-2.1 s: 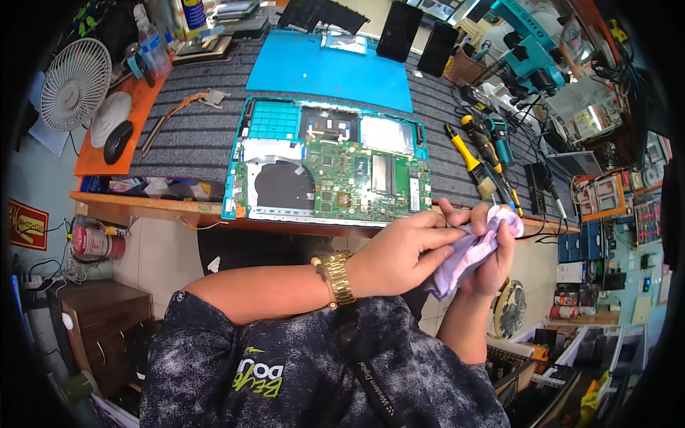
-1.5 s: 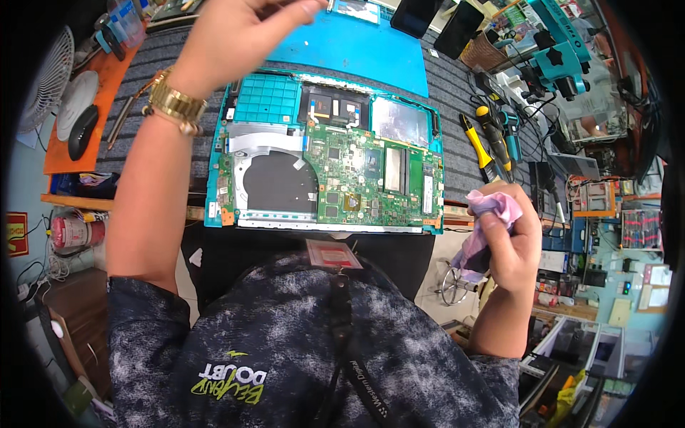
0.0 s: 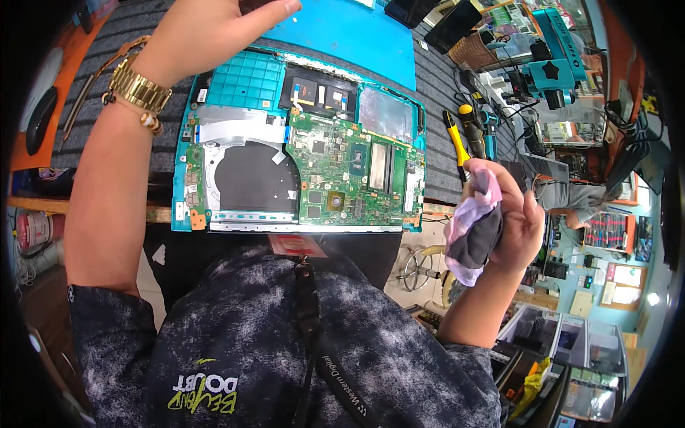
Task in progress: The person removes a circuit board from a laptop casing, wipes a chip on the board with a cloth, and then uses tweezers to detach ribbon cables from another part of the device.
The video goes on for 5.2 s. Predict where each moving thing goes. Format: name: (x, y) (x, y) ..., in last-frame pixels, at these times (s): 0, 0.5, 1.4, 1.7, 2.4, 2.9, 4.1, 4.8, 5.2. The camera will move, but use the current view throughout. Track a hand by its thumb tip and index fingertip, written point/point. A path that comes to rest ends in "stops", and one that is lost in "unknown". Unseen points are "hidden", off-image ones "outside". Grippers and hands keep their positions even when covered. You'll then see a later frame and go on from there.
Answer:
pink and grey cloth: (474, 227) (490, 233) (451, 184) (390, 152) (359, 149) (361, 148) (364, 144) (367, 143) (365, 149)
right hand: (527, 199)/(474, 164) (543, 203)/(528, 193) (435, 185)/(434, 164) (403, 176)/(380, 158) (382, 170)/(360, 163) (376, 168)/(365, 163) (378, 160)/(368, 160) (380, 159)/(369, 157) (381, 164)/(370, 163)

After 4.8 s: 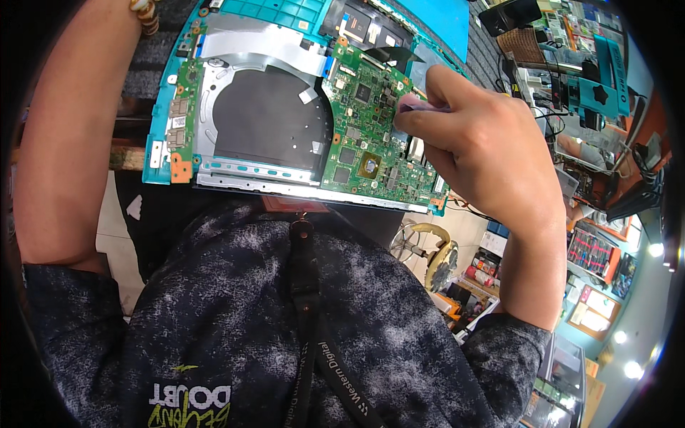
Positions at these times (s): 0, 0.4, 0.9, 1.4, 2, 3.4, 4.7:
pink and grey cloth: (415, 104) (411, 110) (442, 101) (445, 112) (475, 164) (458, 200) (430, 182)
right hand: (426, 126)/(414, 121) (425, 133)/(414, 128) (458, 133)/(433, 118) (461, 131)/(442, 112) (488, 136)/(467, 124) (520, 241)/(542, 232) (482, 215)/(473, 182)

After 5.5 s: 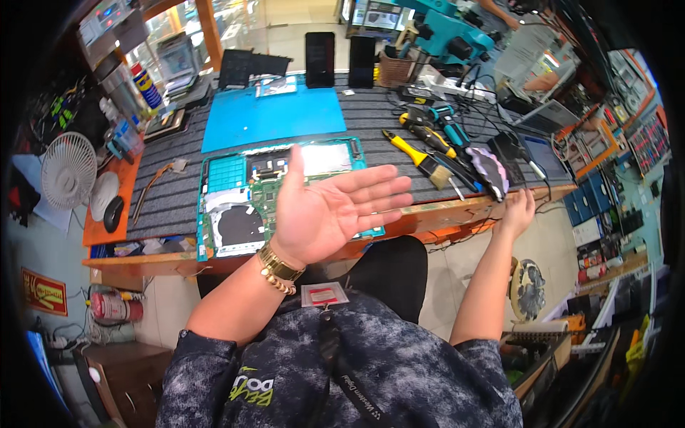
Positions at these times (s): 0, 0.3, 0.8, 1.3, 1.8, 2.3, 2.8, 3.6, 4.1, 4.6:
wide black ribbon cable with blue tip: (268, 175) (268, 175) (268, 175) (268, 175) (268, 175) (271, 173) (268, 169) (269, 171) (272, 195) (265, 204)
left hand: (298, 142)/(395, 170) (380, 316)/(389, 293) (236, 216)/(237, 190) (252, 214)/(257, 180) (258, 224)/(259, 186) (257, 229)/(259, 191) (256, 228)/(258, 189) (252, 229)/(257, 190) (250, 232)/(260, 193) (247, 237)/(256, 195)
right hand: (520, 189)/(523, 187) (496, 200)/(501, 190) (410, 197)/(408, 174) (402, 186)/(403, 167) (313, 185)/(300, 160) (283, 179)/(284, 173) (280, 175)/(285, 170) (282, 175)/(282, 169) (296, 163)/(292, 155) (323, 162)/(325, 149)

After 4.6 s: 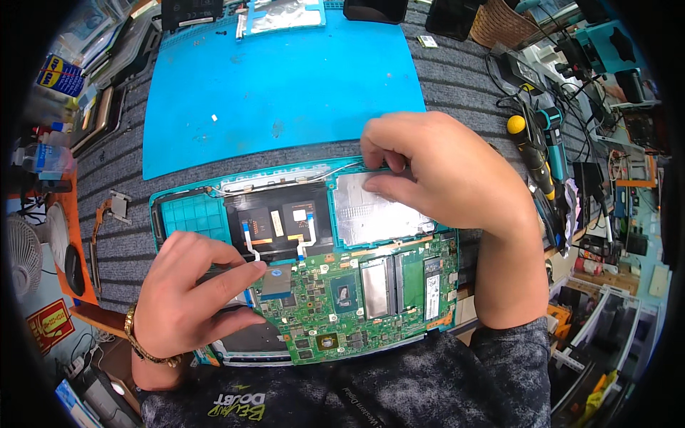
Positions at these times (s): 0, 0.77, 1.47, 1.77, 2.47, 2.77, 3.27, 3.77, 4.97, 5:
wide black ribbon cable with blue tip: (276, 281) (274, 282) (262, 277) (249, 277) (259, 280) (274, 280) (280, 283) (281, 282) (243, 280) (243, 280)
left hand: (258, 327)/(257, 268) (251, 324)/(255, 269) (249, 324)/(248, 264) (249, 320)/(238, 258) (247, 320)/(247, 263) (250, 320)/(256, 267) (250, 322)/(257, 269) (253, 323)/(259, 269) (249, 329)/(231, 264) (249, 329)/(231, 264)
right hand: (376, 184)/(383, 162) (374, 176)/(378, 159) (372, 169)/(377, 153) (383, 166)/(379, 161) (375, 172)/(378, 160) (371, 207)/(380, 159) (379, 231)/(380, 166) (381, 233)/(380, 167) (366, 223)/(372, 168) (366, 223)/(371, 168)

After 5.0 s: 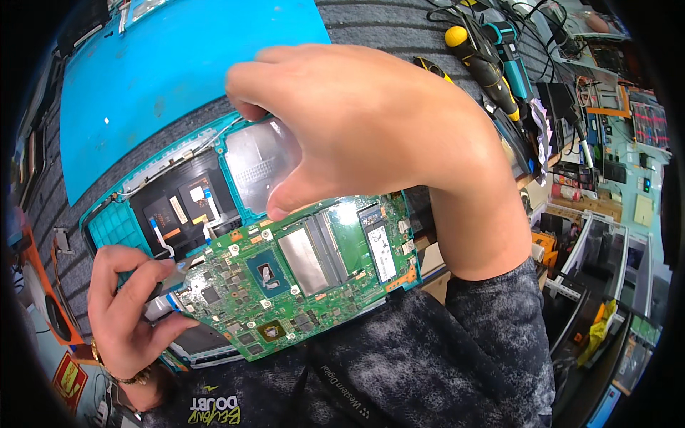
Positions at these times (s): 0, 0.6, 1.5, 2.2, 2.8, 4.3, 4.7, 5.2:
wide black ribbon cable with blue tip: (173, 278) (174, 280) (179, 271) (187, 246) stops
left hand: (200, 326)/(160, 264) (197, 323)/(160, 261) (195, 316)/(165, 257) (194, 306)/(157, 245) (185, 298)/(157, 241) (206, 306)/(176, 262) (207, 307)/(179, 264) (202, 302)/(177, 264)
right hand: (284, 182)/(271, 116) (281, 179)/(266, 115) (282, 177)/(261, 112) (286, 190)/(277, 96) (292, 213)/(273, 102) (303, 179)/(273, 103) (301, 176)/(275, 106) (297, 164)/(276, 99)

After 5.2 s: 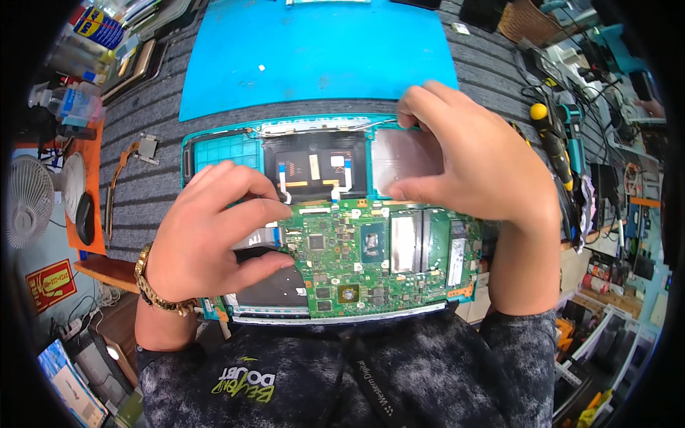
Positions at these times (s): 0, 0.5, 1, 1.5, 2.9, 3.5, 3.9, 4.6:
metal tweezers: hidden (556, 237) (553, 188) (540, 158) (387, 155) (357, 186) stops
wide black ribbon cable with blue tip: (311, 199) (311, 199) (311, 199) (311, 199) (321, 230) stops
left hand: (276, 261)/(280, 214) (273, 228)/(263, 196) (268, 181)/(252, 151) (265, 117)/(260, 108) (295, 252)/(306, 233) (296, 252)/(303, 238) stops
right hand: (410, 174)/(414, 119) (560, 147)/(560, 144) (554, 196)/(554, 181) (536, 150)/(536, 146) (402, 162)/(394, 149) (395, 186)/(381, 176) (391, 189)/(378, 178) (388, 190)/(376, 181)

